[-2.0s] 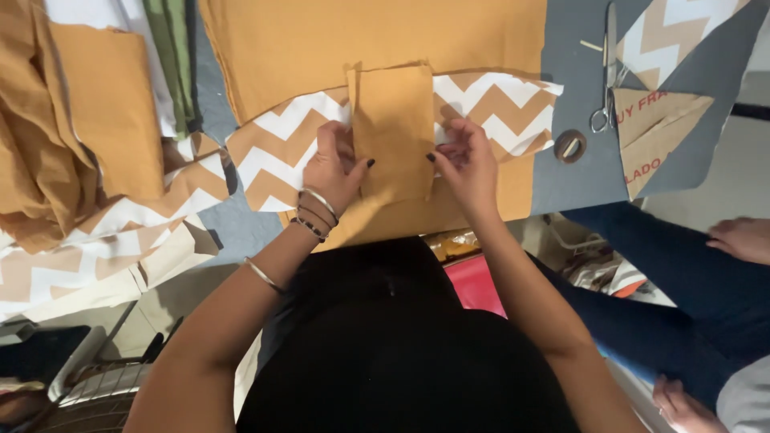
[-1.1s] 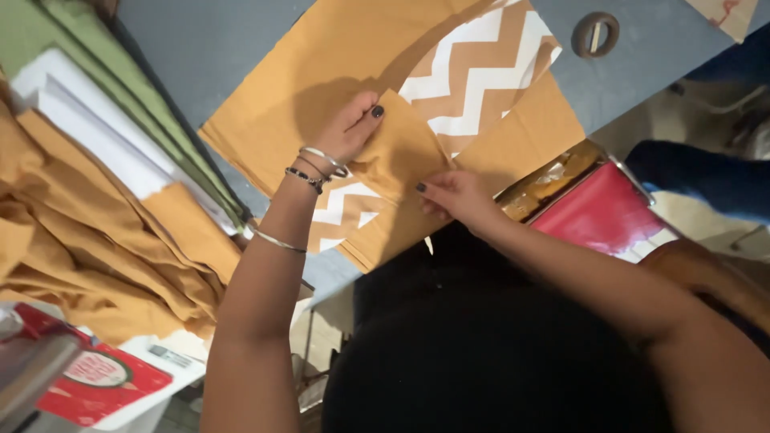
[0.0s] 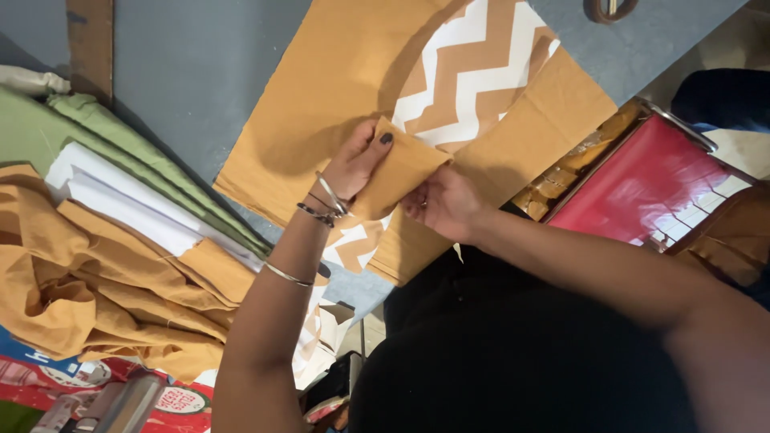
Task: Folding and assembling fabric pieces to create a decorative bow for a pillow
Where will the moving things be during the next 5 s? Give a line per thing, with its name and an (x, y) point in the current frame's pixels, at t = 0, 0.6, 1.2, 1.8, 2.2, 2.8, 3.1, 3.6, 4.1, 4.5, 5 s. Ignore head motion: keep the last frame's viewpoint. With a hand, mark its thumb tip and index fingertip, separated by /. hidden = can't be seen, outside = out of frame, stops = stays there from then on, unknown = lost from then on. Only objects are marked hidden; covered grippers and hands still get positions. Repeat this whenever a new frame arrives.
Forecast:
small mustard fabric piece: (399, 171) (403, 164) (407, 150) (396, 148) (392, 157) (376, 169) (381, 152) (393, 150) (390, 160) (392, 150) (383, 176)
tan and white chevron fabric strip: (411, 147) (411, 144) (411, 144) (408, 145) (401, 149) (391, 153) (391, 143) (402, 151) (400, 148) (399, 143) (398, 150)
left hand: (390, 135)/(396, 128) (393, 135)/(391, 138) (409, 166)/(389, 126) (398, 166)/(394, 163) (389, 183)/(375, 166) (368, 191)/(364, 192) (391, 158)/(382, 154) (409, 164)/(394, 150) (401, 177)/(375, 171) (393, 173)/(388, 171) (348, 202)/(331, 200)
right hand: (424, 172)/(409, 179) (412, 161)/(411, 157) (433, 165)/(441, 135) (419, 141)/(424, 134) (400, 136)/(413, 122) (413, 150)/(383, 140) (423, 147)/(385, 131) (407, 148)/(407, 146) (407, 145)/(413, 140) (402, 153)/(414, 146) (406, 156)/(414, 153)

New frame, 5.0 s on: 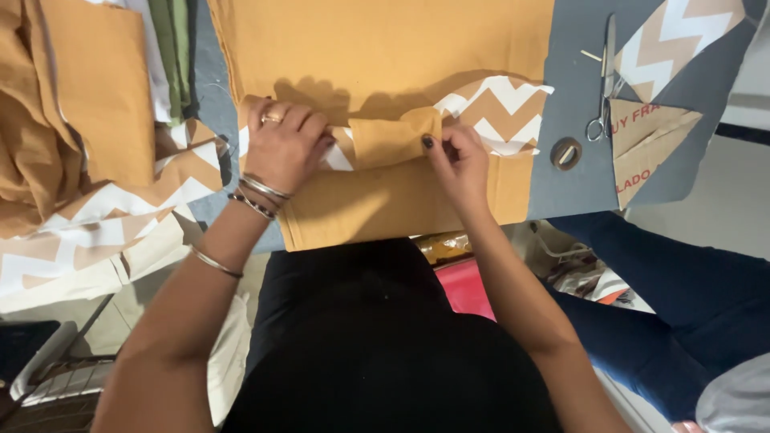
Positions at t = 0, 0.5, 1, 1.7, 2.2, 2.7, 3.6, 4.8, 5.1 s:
small mustard fabric piece: (395, 140) (451, 157) (446, 164) (427, 171) (409, 150) (400, 130) hidden hidden hidden
tan and white chevron fabric strip: (391, 137) (398, 122) (398, 122) (398, 122) (398, 122) (398, 122) (396, 140) (389, 165) (387, 163)
left hand: (328, 138)/(324, 121) (414, 137)/(385, 90) (410, 132)/(409, 120) (374, 165)/(376, 157) (395, 82)/(391, 75) (417, 68)/(400, 53) (377, 157)/(367, 145) (239, 142)/(232, 136) (389, 171)/(391, 154)
right hand: (428, 140)/(435, 143) (479, 172)/(469, 158) (485, 201)/(508, 137) (472, 198)/(484, 173) (437, 196)/(448, 207) (407, 180)/(409, 195) (458, 112)/(467, 77) (529, 152)/(546, 128) (446, 234)/(445, 210)

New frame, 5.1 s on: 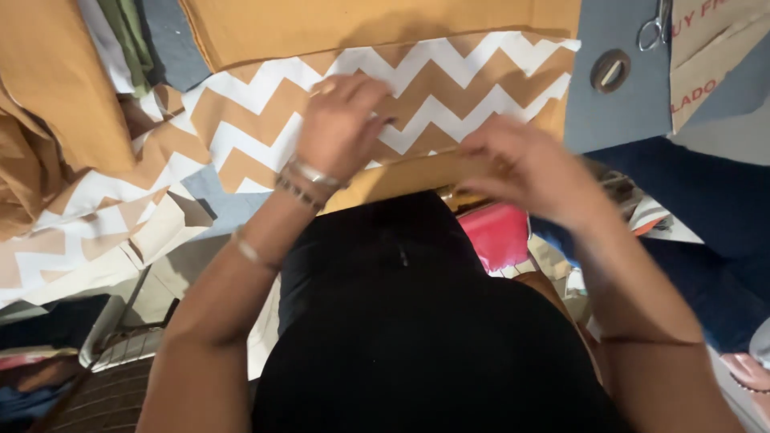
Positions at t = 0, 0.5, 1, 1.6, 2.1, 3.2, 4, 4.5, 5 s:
small mustard fabric piece: hidden (417, 129) (409, 104) (396, 107) (398, 104) (392, 95) (395, 95) stops
tan and white chevron fabric strip: (387, 106) (381, 111) (396, 104) (396, 104) (396, 104) (399, 91) (412, 87) (410, 98) (412, 99)
left hand: (390, 115)/(390, 93) (397, 126)/(393, 98) (420, 72)/(385, 50) (390, 51)/(393, 39) (406, 47)/(391, 61) (397, 49)/(411, 45) (385, 54)/(393, 50) (401, 65)/(404, 61) (397, 64)/(384, 35)
right hand: (464, 185)/(460, 158) (382, 87)/(388, 52) (410, 153)/(423, 138) (393, 167)/(393, 178) (394, 159)/(409, 164) (393, 151)/(397, 135) (414, 120)/(410, 123) (410, 114)/(411, 106) (409, 146)/(411, 100)

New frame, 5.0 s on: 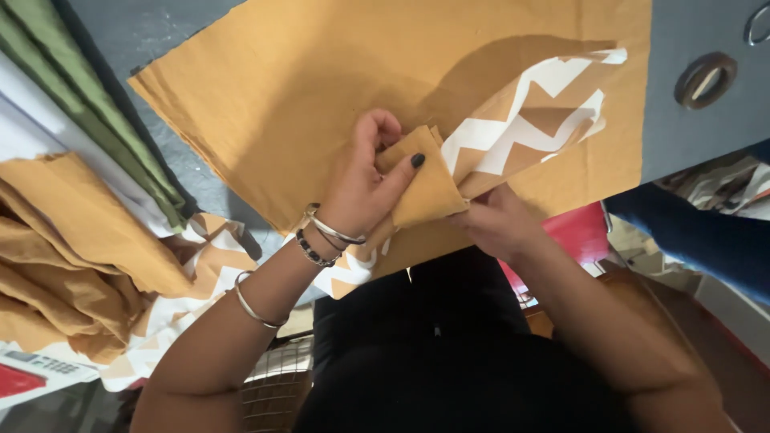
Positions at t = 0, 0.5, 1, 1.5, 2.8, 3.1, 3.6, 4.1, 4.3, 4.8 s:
small mustard fabric piece: (423, 183) (425, 175) (440, 133) (438, 148) (442, 163) (429, 164) (443, 163) stops
tan and white chevron fabric strip: (440, 178) (432, 172) (455, 135) (454, 159) (421, 178) (405, 180) (395, 190) (410, 182) (405, 186) (401, 185)
left hand: (414, 159)/(395, 131) (436, 199)/(429, 143) (437, 148)/(428, 98) (440, 171)/(451, 167) (309, 264)/(313, 259) (277, 243)/(243, 231) (271, 240)/(195, 234) (311, 268)/(277, 249) (313, 272)/(267, 245) (298, 268)/(293, 263)
right hand: (446, 220)/(441, 165) (441, 158)/(435, 154) (600, 102)/(622, 94) (631, 104)/(646, 86) (400, 168)/(394, 161) (378, 178)/(375, 172) (395, 156)/(375, 160) (286, 233)/(233, 214) (267, 228)/(251, 234) (291, 190)/(252, 179)

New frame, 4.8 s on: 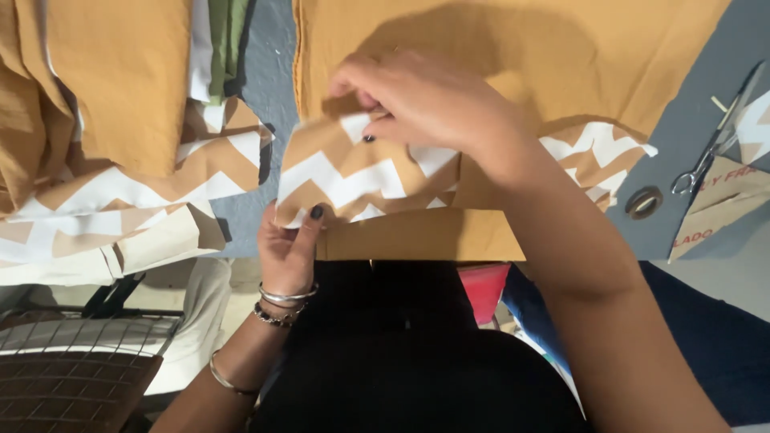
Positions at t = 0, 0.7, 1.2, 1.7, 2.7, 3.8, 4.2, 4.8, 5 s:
tan and white chevron fabric strip: (467, 174) (463, 176) (477, 171) (477, 171) (488, 178) (539, 203) (532, 200) (527, 190) (528, 192)
left hand: (318, 211)/(309, 204) (324, 226)/(313, 214) (283, 274)/(277, 268) (418, 209)/(407, 171) (523, 223)/(543, 164) (690, 151)/(676, 136) (668, 143)/(657, 138) (640, 140)/(626, 136) (567, 156)/(546, 146)
right hand: (375, 128)/(343, 98) (339, 121)/(343, 107) (391, 200)/(389, 160) (487, 203)/(486, 191) (679, 111)/(663, 113) (592, 216)/(598, 216) (598, 213)/(576, 223) (576, 215)/(574, 234) (567, 226)/(565, 216)

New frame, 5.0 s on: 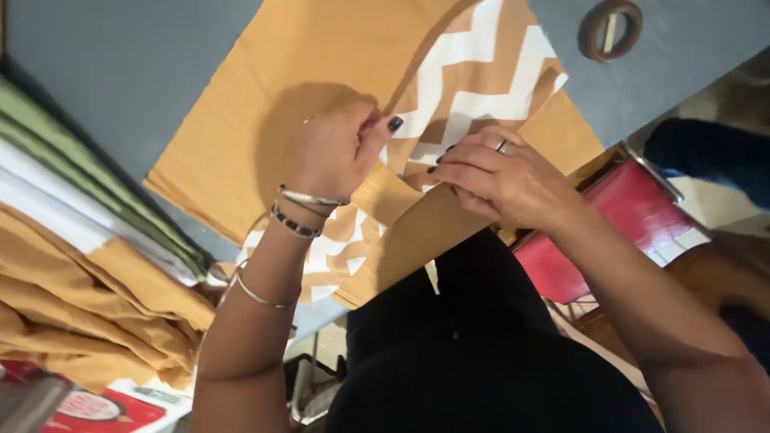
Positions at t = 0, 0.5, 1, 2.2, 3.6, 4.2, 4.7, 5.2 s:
small mustard fabric piece: (385, 196) (385, 196) (384, 180) (372, 181) (366, 176) (362, 181) (360, 178) (383, 160)
tan and white chevron fabric strip: (391, 183) (366, 194) (366, 191) (349, 196) (346, 191) (346, 194) (345, 193) (366, 173)
left hand: (390, 129)/(378, 131) (398, 224)/(350, 194) (381, 197)/(373, 189) (372, 194)/(367, 190) (367, 225)/(345, 188) (365, 219)/(345, 199) (355, 216)/(340, 185) (381, 199)/(348, 153)
right hand: (452, 182)/(441, 176) (397, 219)/(366, 183) (381, 188)/(361, 163) (390, 207)/(375, 177) (382, 185)/(364, 170) (376, 184)/(363, 173) (360, 156)/(365, 141) (413, 197)/(415, 191)

